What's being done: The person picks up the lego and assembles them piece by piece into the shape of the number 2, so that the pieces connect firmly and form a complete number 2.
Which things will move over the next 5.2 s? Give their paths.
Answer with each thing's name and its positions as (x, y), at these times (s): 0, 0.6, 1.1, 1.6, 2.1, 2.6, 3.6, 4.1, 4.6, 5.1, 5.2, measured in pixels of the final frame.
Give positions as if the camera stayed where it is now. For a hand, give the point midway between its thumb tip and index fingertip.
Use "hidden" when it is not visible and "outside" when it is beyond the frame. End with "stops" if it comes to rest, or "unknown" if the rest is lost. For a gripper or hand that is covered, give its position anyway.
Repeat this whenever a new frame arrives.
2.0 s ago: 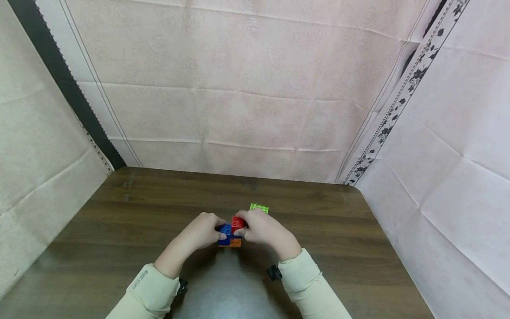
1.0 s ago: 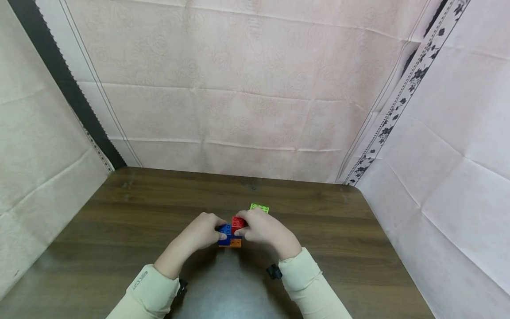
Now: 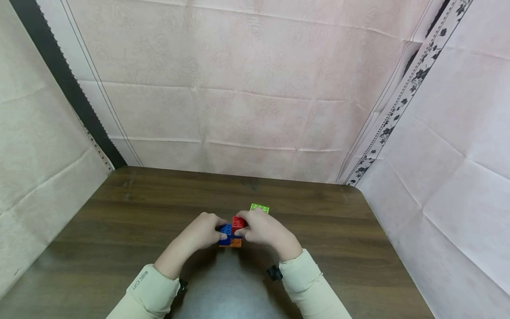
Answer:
right hand: (233, 227) (233, 227) (233, 227) (233, 227) (234, 227) (238, 228) (260, 213) stops

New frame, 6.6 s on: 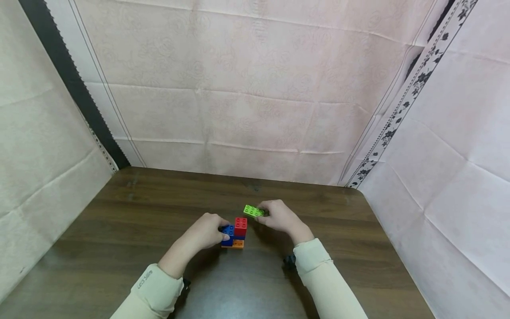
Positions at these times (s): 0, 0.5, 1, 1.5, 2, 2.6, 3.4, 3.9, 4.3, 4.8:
lime green lego plate: (253, 211) (250, 211) (246, 211) (242, 214) (239, 219) (236, 220) stops
right hand: (254, 215) (252, 214) (247, 216) (243, 220) (240, 223) (238, 224) stops

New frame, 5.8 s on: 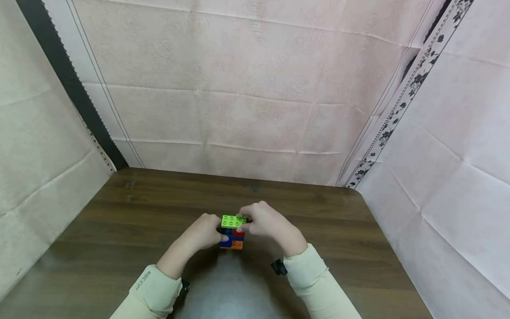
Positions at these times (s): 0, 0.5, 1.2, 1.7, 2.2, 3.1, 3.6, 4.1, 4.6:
red lego brick: (238, 235) (238, 235) (238, 235) (238, 235) (238, 235) (241, 233) (242, 233) (246, 226) (248, 226)
lime green lego plate: (233, 222) (234, 221) (234, 222) (234, 221) (234, 221) (236, 222) (237, 221) (241, 214) (243, 216)
right hand: (235, 227) (235, 227) (236, 226) (235, 225) (236, 225) (243, 226) (244, 227) (248, 223) (249, 225)

